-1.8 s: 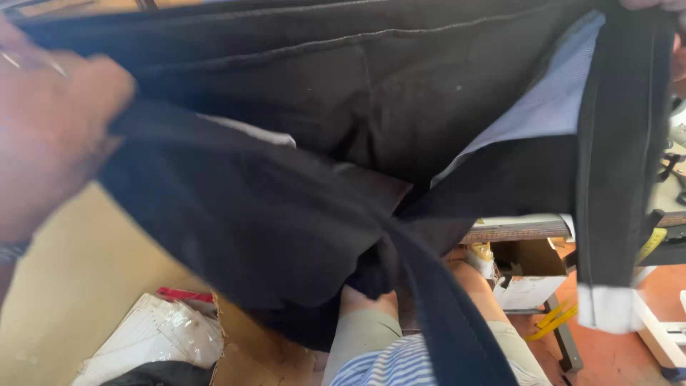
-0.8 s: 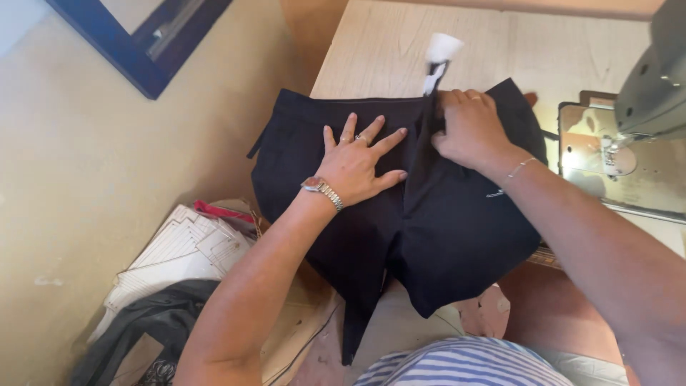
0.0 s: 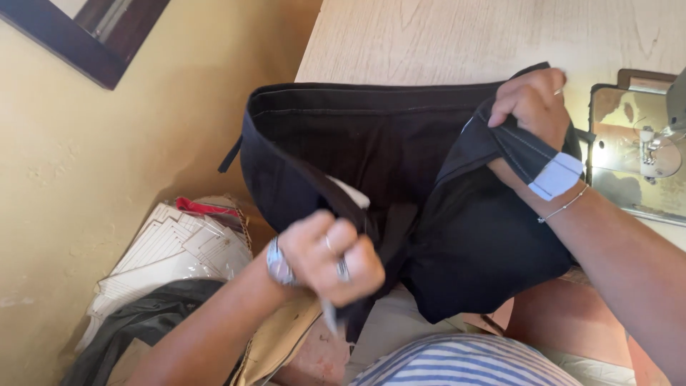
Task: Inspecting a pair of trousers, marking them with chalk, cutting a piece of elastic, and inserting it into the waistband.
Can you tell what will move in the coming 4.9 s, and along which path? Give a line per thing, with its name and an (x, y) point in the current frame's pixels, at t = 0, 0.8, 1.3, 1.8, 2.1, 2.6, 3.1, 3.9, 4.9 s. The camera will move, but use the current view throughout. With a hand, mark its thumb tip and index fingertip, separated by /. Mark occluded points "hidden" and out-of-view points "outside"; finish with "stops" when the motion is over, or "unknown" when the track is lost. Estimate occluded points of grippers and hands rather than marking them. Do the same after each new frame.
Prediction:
black short trousers: (413, 193) (414, 199) (412, 187) (421, 187) (420, 184) (413, 186) (424, 185) (430, 174) (525, 320)
left hand: (370, 247)/(359, 261) (419, 180)/(413, 113) (402, 222)/(404, 211) (414, 203)/(404, 185) (413, 207)/(405, 165) (406, 189)/(408, 149) (410, 201)/(406, 200) (417, 194)/(415, 199) outside
right hand: (478, 113)/(496, 124) (539, 169)/(566, 156) (436, 123)/(423, 99) (408, 116)/(410, 100) (407, 116)/(407, 92) (427, 136)/(421, 91) (455, 210)/(452, 137) (437, 267)/(446, 242) outside

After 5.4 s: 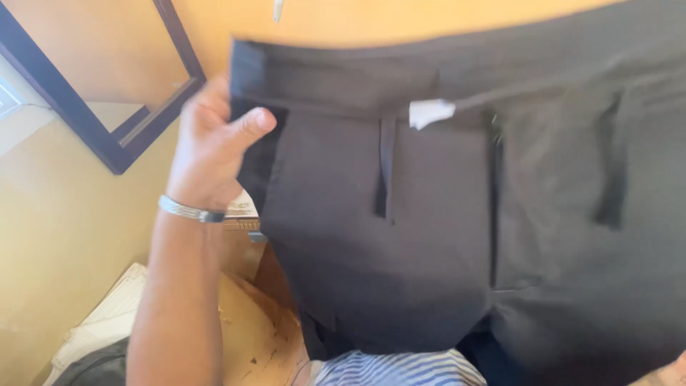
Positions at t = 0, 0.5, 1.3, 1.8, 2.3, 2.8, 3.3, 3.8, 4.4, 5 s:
black short trousers: (482, 204) (448, 244) (434, 237) (428, 236) (424, 235) (433, 218) (432, 225) (429, 224) (427, 225) (425, 228)
pale pink tailor's chalk: hidden hidden (540, 149) (540, 149) (540, 149) (556, 160) (589, 173) (530, 179) (420, 191) (422, 191)
left hand: (270, 105)/(268, 88) (309, 166)/(299, 182) (433, 222)/(430, 199) (427, 217)/(424, 205) (431, 211)/(426, 201) (437, 209)/(431, 202) (433, 213)/(429, 206) (430, 214)/(426, 205) stops

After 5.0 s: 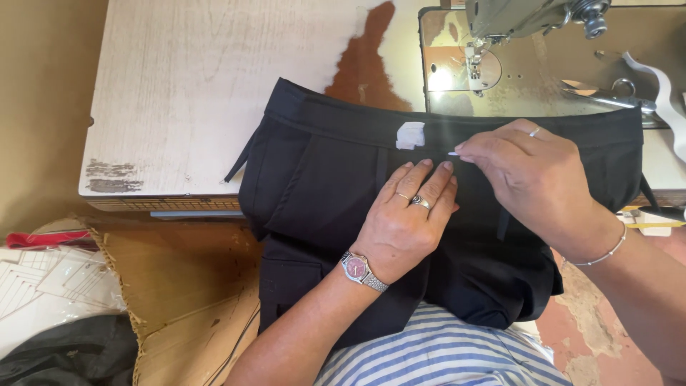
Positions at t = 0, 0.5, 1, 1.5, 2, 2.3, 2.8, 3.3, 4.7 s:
black short trousers: (450, 225) (451, 227) (448, 218) (450, 227) (455, 219) (456, 222) (481, 214) (519, 384) outside
pale pink tailor's chalk: (454, 153) (449, 152) (673, 31) (653, 47) (653, 47) (653, 47) (653, 47) (653, 47) hidden
left hand: (457, 193)/(453, 180) (457, 193)/(455, 180) (437, 185)/(445, 177) (443, 182)/(463, 171) (448, 170)/(455, 156) (448, 170)/(452, 157) (479, 239)/(462, 232) (565, 358)/(528, 245) unknown
right hand: (467, 147)/(463, 150) (466, 145)/(458, 150) (684, 27)/(675, 11) (464, 155)/(467, 129) (477, 129)/(472, 131) (476, 130)/(474, 135) (524, 141)/(526, 146) (538, 315)/(564, 298) unknown

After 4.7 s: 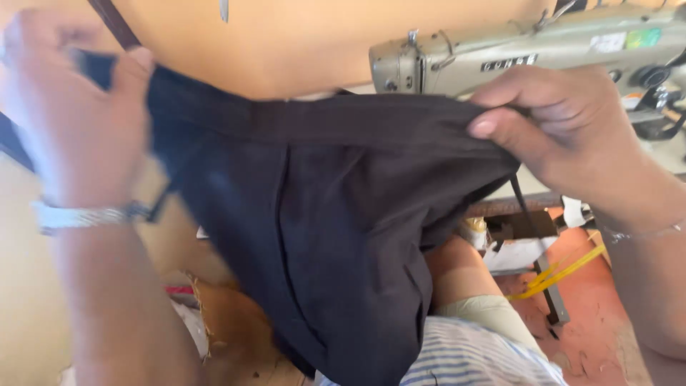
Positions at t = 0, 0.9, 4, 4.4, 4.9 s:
black short trousers: (343, 220) (428, 218) (388, 230) stops
left hand: (136, 52)/(86, 37) (234, 95)/(242, 95) (379, 238)/(354, 254) (380, 241)/(352, 253) (380, 243)/(350, 247)

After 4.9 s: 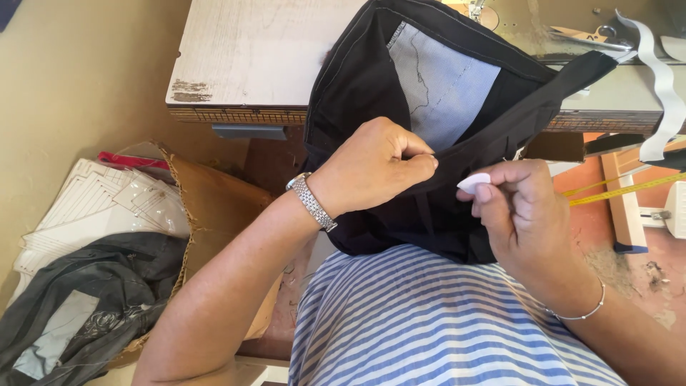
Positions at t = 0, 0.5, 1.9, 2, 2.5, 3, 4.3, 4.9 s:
black short trousers: (445, 139) (445, 141) (450, 143) (451, 142) (451, 142) (450, 146) (442, 192) (479, 173)
pale pink tailor's chalk: (474, 182) (463, 182) (460, 184) (460, 183) (460, 185) (501, 181) (547, 44) outside
left hand: (427, 162)/(386, 163) (422, 165)/(388, 168) (428, 166)/(395, 166) (430, 166)/(396, 167) (431, 171)/(398, 172) (429, 170)/(399, 173) (476, 140)/(442, 127) (401, 142)/(365, 110)
right hand: (480, 185)/(490, 181) (469, 193)/(476, 165) (466, 191)/(472, 176) (465, 190)/(470, 175) (464, 189)/(470, 178) (501, 194)/(512, 174) (490, 154)/(577, 27) (651, 95)/outside

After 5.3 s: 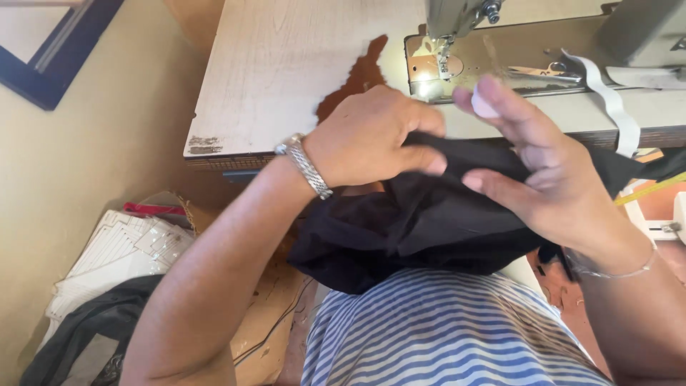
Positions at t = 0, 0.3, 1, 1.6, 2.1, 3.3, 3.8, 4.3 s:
black short trousers: (445, 209) (440, 221) (447, 220) (447, 233) (443, 238) (439, 233) (399, 193) (416, 182)
pale pink tailor's chalk: (485, 102) (551, 98) (552, 85) (493, 225) (478, 211) (588, 174) (517, 139) hidden
left hand: (437, 178)/(407, 155) (412, 200)/(366, 152) (441, 184)/(402, 179) (462, 179)/(408, 185) (460, 178)/(410, 187) (446, 177)/(394, 180) (287, 99)/(307, 94) (408, 138)/(387, 107)
right hand: (471, 179)/(495, 76) (521, 187)/(551, 81) (498, 176)/(557, 76) (493, 234)/(491, 205) (478, 222)/(474, 190) (565, 214)/(571, 189) (529, 199)/(500, 146) (530, 41)/(526, 56)

